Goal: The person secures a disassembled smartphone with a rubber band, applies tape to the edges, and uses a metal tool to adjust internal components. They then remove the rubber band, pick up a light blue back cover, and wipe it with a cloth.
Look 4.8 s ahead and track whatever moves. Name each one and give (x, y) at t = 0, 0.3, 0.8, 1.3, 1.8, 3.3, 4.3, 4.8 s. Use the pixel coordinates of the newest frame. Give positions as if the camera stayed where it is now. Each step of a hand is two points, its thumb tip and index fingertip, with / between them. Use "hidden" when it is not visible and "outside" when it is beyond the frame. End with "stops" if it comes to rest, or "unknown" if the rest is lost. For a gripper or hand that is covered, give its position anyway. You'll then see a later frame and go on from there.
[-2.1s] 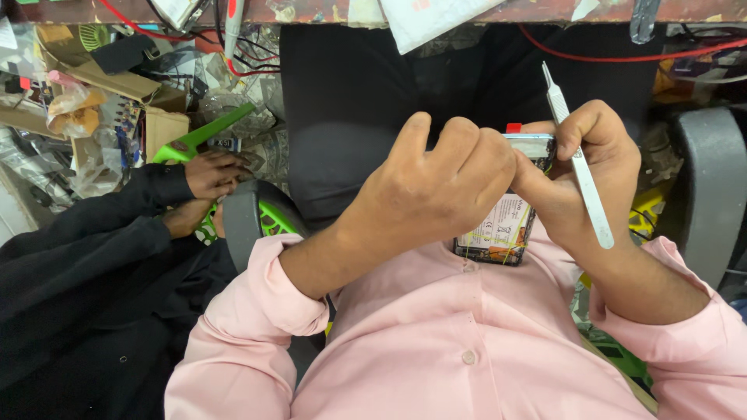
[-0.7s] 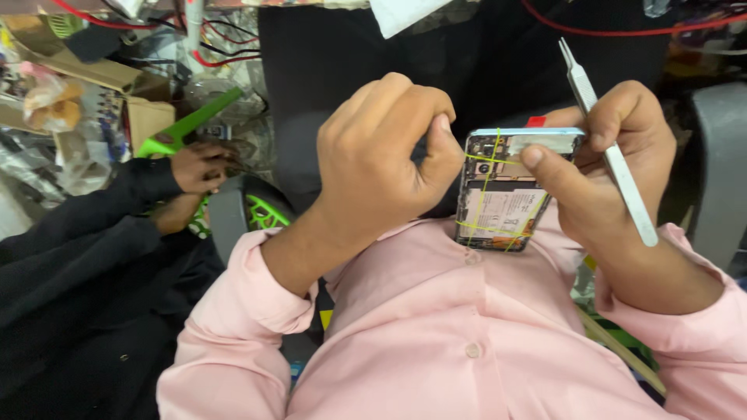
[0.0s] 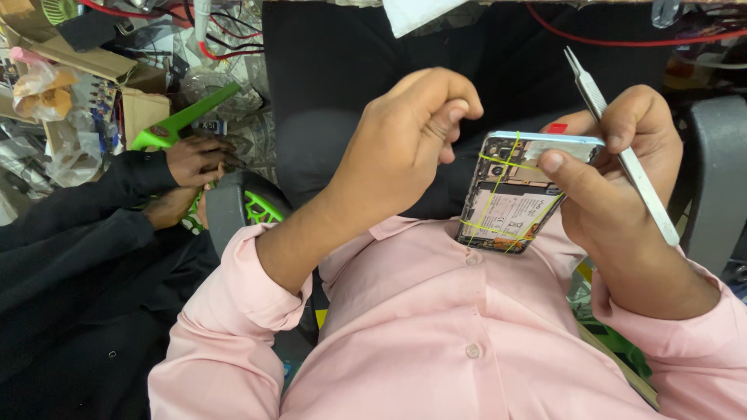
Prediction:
disassembled smartphone with yellow rubber bands: (522, 191) (523, 189) (522, 189) (523, 188) (524, 183) (526, 180) (513, 176) (511, 180)
metal tweezers: (623, 149) (626, 148) (626, 145) (627, 144) (629, 135) (634, 134) (629, 256) (610, 283)
left hand: (459, 102)/(467, 109) (440, 111)/(472, 76) (450, 101)/(468, 45) (458, 104)/(442, 22) (478, 132)/(456, 40) (525, 171)/(517, 96) (526, 182)/(512, 161) (522, 188)/(509, 164)
right hand: (550, 154)/(611, 146) (556, 151)/(614, 148) (557, 151)/(615, 151) (558, 151)/(613, 149) (569, 138)/(616, 138) (574, 138)/(620, 134) (594, 220)/(612, 193) (560, 225)/(569, 212)

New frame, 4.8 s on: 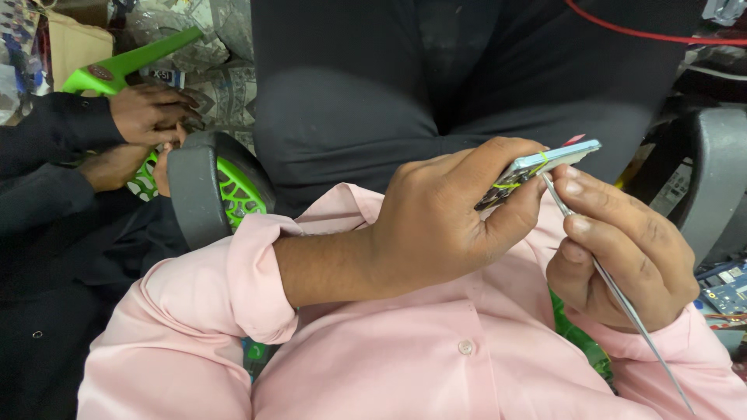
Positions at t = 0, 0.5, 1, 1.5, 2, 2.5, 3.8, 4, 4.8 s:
disassembled smartphone with yellow rubber bands: (531, 173) (532, 172) (528, 170) (525, 169) (527, 172) (526, 173) (526, 187) stops
metal tweezers: (613, 286) (609, 286) (610, 283) (610, 287) (631, 288) (651, 272) (644, 255) (636, 250) (642, 259)
left hand: (541, 183)/(532, 155) (538, 183)/(538, 149) (537, 181)/(527, 157) (531, 184)/(526, 156) (536, 184)/(531, 159) (530, 185)/(519, 163) (546, 192)/(544, 169) (542, 184)/(538, 177) (543, 189)/(537, 181)
right hand: (568, 223)/(577, 210) (561, 216)/(570, 208) (557, 215)/(572, 204) (552, 216)/(563, 205) (581, 238)/(592, 217) (609, 245)/(610, 206) (562, 176)/(556, 168) (557, 182)/(554, 177) (545, 192)/(552, 173)

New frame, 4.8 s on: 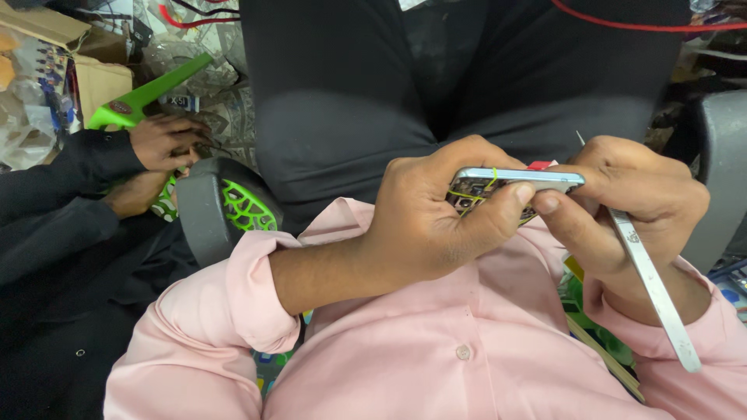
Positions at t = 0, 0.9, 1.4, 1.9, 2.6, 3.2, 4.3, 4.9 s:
disassembled smartphone with yellow rubber bands: (511, 190) (524, 173) (513, 170) (509, 163) (508, 159) (507, 159) (503, 160) (501, 160)
metal tweezers: (640, 257) (669, 225) (646, 256) (656, 231) (614, 271) (614, 271) (610, 265) (606, 261)
left hand: (527, 193)/(523, 184) (526, 177)/(528, 149) (527, 179)/(519, 141) (527, 169)/(512, 139) (517, 172)/(511, 137) (516, 171)/(514, 138) (516, 169)/(509, 137) (512, 169)/(506, 135)
right hand: (537, 193)/(542, 174) (573, 158)/(557, 170) (584, 234)/(588, 213) (609, 207)/(622, 186) (533, 199)/(547, 198) (536, 204)/(549, 192) (534, 206)/(546, 194) (535, 197)/(542, 190)

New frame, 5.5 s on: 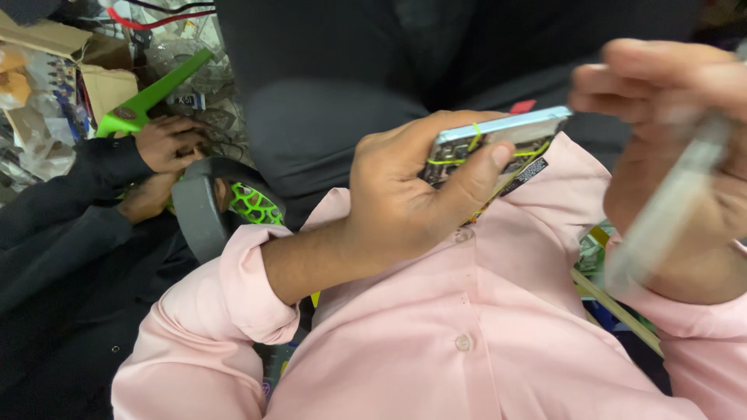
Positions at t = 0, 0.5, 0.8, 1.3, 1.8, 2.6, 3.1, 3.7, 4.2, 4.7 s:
disassembled smartphone with yellow rubber bands: (493, 161) (484, 164) (488, 165) (496, 150) (500, 163) (425, 144) (419, 149) (429, 142) (456, 163) (492, 99)
metal tweezers: (677, 192) (604, 171) (608, 169) (618, 172) (628, 187) (709, 78) hidden hidden hidden hidden
left hand: (494, 156)/(500, 130) (494, 153)/(492, 135) (503, 151)/(498, 130) (521, 155)/(510, 140) (522, 163)/(514, 160) (435, 55)/(440, 58) (425, 47)/(440, 51) (446, 35)/(460, 49) (479, 100)/(504, 82) (399, 101)/outside
right hand: (672, 125)/(646, 86) (542, 118)/(528, 112) (542, 133)/(532, 111) (549, 122)/(540, 122) (536, 146)/(539, 130) (658, 13)/outside unknown

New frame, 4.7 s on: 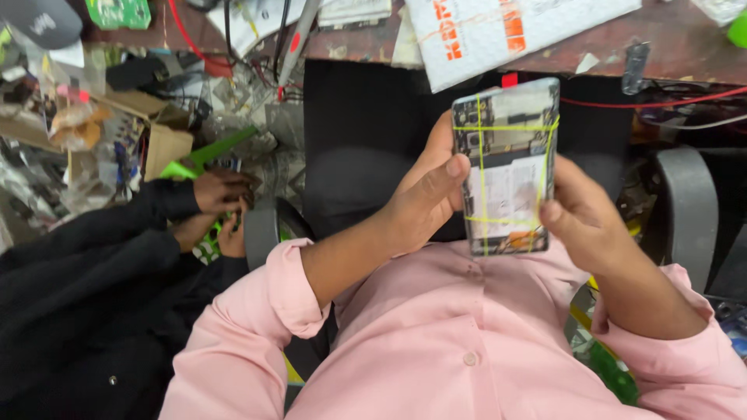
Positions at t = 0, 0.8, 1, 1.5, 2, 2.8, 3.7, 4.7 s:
disassembled smartphone with yellow rubber bands: (507, 169) (539, 192) (540, 191) (517, 179) (547, 163) (540, 266) (526, 255) (518, 263)
left hand: (458, 158)/(488, 107) (519, 199)/(516, 120) (520, 201)/(522, 121) (515, 178)/(514, 102) (540, 194)/(527, 97) (500, 275)/(495, 284) (473, 254)/(487, 269) (466, 249)/(484, 253)
right hand: (549, 199)/(525, 144) (564, 193)/(535, 169) (565, 192)/(541, 170) (538, 184)/(537, 149) (510, 203)/(575, 116) (523, 288)/(546, 199) (574, 249)/(542, 199) (548, 273)/(527, 210)

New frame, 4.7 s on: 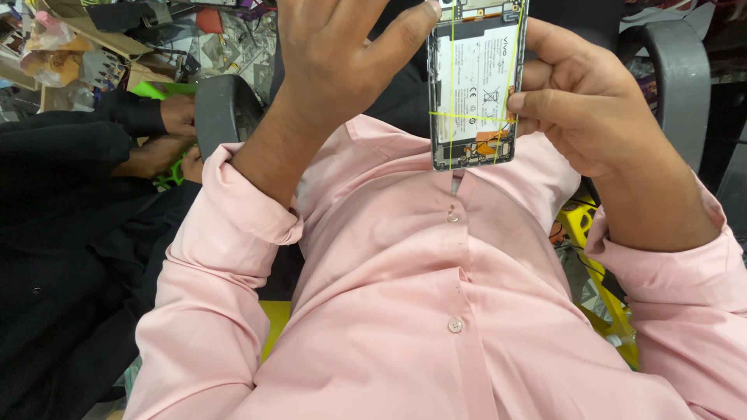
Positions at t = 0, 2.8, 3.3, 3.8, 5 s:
disassembled smartphone with yellow rubber bands: (476, 68) (469, 77) (479, 67) (504, 27) (526, 25)
right hand: (513, 99)/(489, 24) (490, 136)/(480, 50) (494, 96)/(481, 45) (503, 63)/(513, 18) (502, 65)/(511, 23)

